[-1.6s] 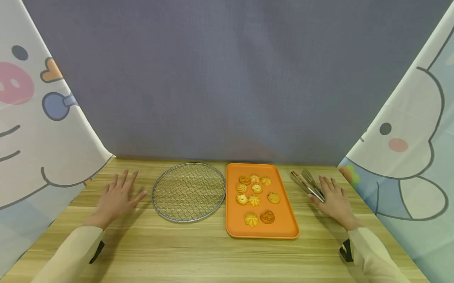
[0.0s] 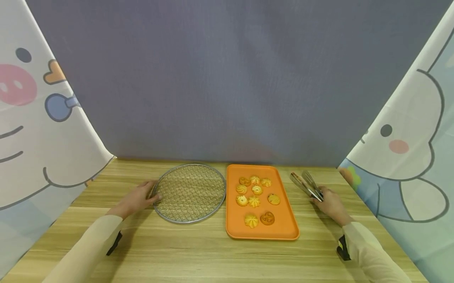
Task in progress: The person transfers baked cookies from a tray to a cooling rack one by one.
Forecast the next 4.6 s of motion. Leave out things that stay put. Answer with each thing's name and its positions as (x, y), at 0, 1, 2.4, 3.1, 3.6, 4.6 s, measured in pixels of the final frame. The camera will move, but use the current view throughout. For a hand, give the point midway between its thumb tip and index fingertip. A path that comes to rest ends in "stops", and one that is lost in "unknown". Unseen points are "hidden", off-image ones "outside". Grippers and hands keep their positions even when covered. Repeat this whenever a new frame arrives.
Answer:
metal tongs: (311, 188) (311, 188) (307, 178) (303, 184) (299, 191) (298, 198)
right hand: (319, 197) (320, 197) (317, 185) (311, 191) (308, 198) (306, 204)

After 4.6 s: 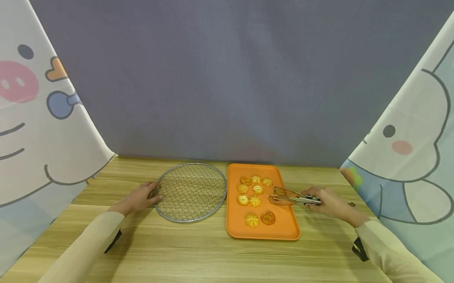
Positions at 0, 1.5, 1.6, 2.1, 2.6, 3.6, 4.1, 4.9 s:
metal tongs: (299, 198) (299, 197) (299, 197) (298, 197) (295, 193) (262, 186) (246, 182) (219, 175)
flat round golden cookie: (275, 199) (274, 197) (274, 197) (274, 195) (272, 190) (240, 186) (225, 182) (200, 177)
right hand: (307, 204) (306, 203) (306, 203) (305, 203) (301, 199) (267, 191) (249, 186) (221, 179)

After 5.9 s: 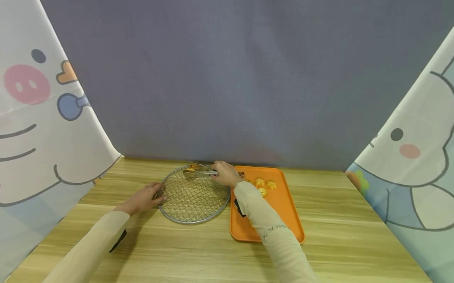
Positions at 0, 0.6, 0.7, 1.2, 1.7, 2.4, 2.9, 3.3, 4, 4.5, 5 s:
metal tongs: (206, 171) (205, 174) (205, 174) (208, 172) (213, 173) (232, 178) (252, 185) (261, 189) (268, 191) stops
right hand: (207, 174) (206, 176) (206, 177) (208, 175) (215, 177) (234, 181) (254, 189) (265, 193) (272, 195) stops

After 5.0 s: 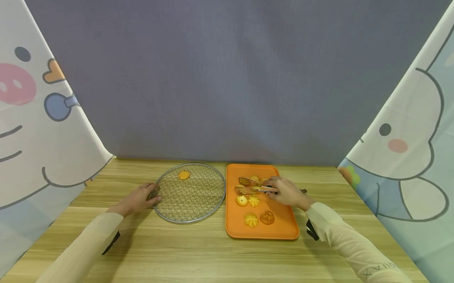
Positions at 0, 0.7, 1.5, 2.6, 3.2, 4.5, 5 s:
metal tongs: (262, 188) (261, 188) (260, 188) (246, 182) (225, 179) (214, 173) (215, 173)
ridged swirl cookie: (241, 189) (241, 189) (239, 186) (226, 182) (206, 181) (198, 175) (198, 175)
right hand: (265, 192) (265, 192) (263, 191) (248, 185) (227, 183) (216, 176) (216, 176)

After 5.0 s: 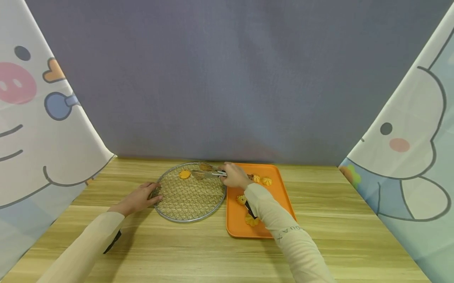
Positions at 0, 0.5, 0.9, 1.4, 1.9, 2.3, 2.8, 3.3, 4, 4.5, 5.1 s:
metal tongs: (216, 172) (219, 173) (227, 175) (243, 180) (256, 187) (262, 194) (265, 198) (264, 197) (261, 196) stops
right hand: (217, 175) (221, 175) (230, 178) (246, 184) (260, 191) (268, 197) (270, 201) (270, 202) (267, 200) stops

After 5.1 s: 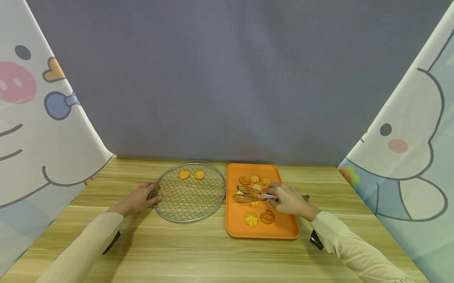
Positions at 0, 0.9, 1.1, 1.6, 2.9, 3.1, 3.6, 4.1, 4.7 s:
metal tongs: (260, 195) (259, 191) (254, 188) (241, 180) (229, 177) (229, 177) (237, 176) (253, 177) (264, 180)
pale swirl cookie with dark dot: (239, 195) (237, 188) (234, 185) (222, 177) (211, 177) stops
right hand: (265, 200) (263, 193) (259, 191) (245, 183) (231, 180) (232, 179) (239, 180) (256, 179) (269, 184)

